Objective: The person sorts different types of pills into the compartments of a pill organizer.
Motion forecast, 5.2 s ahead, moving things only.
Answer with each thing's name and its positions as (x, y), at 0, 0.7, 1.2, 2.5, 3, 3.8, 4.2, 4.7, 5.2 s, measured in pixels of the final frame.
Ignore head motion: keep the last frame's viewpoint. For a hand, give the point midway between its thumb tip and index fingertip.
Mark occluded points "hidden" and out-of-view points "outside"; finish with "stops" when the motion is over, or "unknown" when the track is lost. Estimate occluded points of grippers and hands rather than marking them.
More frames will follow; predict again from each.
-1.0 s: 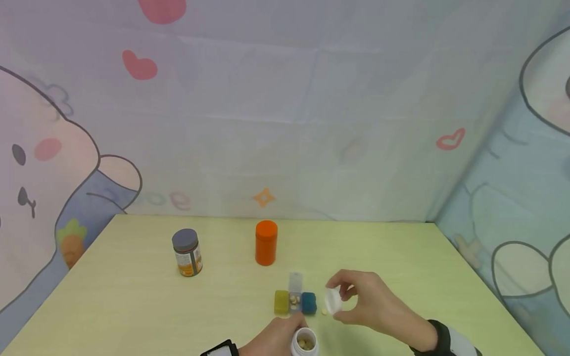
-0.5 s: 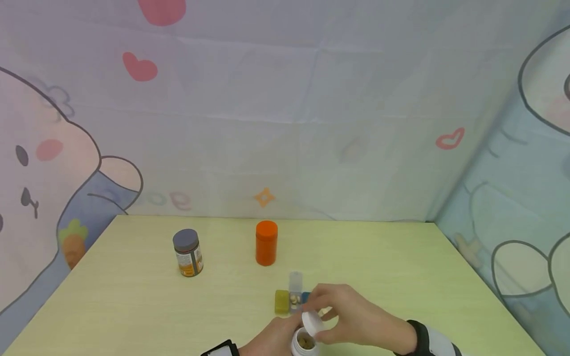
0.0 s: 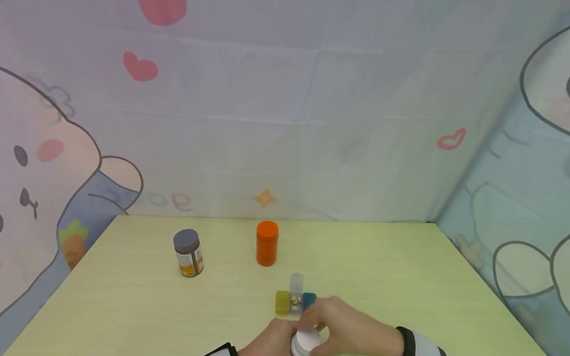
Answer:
right hand: (307, 330) (305, 328) (300, 322) (292, 317) (316, 324) (311, 320) (311, 322) (311, 322) (314, 275)

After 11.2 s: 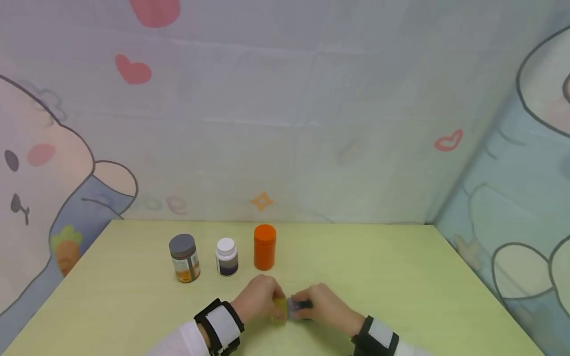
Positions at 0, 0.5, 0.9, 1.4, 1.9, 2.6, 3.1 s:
left hand: (293, 299) (290, 303) (289, 303) (290, 303) (291, 302) (291, 300) (292, 276)

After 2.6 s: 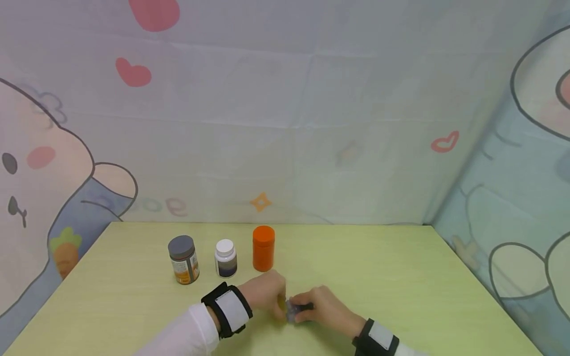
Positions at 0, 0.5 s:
left hand: (290, 300) (291, 277)

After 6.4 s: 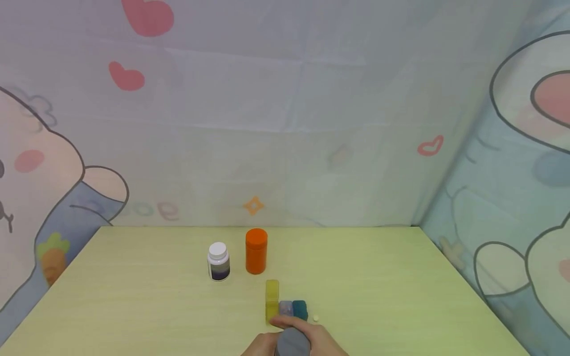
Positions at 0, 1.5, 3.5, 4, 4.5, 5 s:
gray jar lid with orange inside: (293, 342) (292, 342) (293, 343) (292, 342) (293, 342) (313, 300)
right hand: (284, 319) (301, 319) (298, 321) (283, 324) (292, 324) (315, 287)

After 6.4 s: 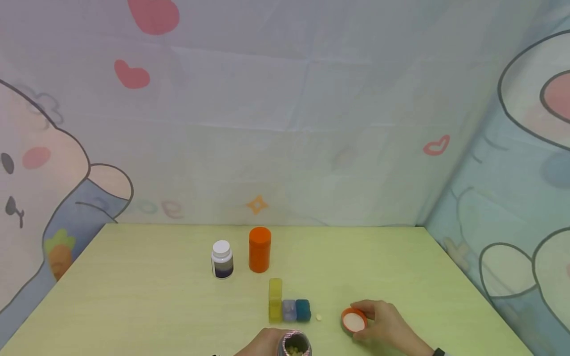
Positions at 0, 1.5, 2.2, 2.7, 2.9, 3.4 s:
gray pill jar with orange and white label: (295, 346) (295, 345) (295, 346) (278, 311) (265, 286) (257, 290)
left hand: (314, 348) (311, 342) (310, 344) (291, 306) (278, 286) (266, 285)
right hand: (354, 311) (302, 284) (296, 299) stops

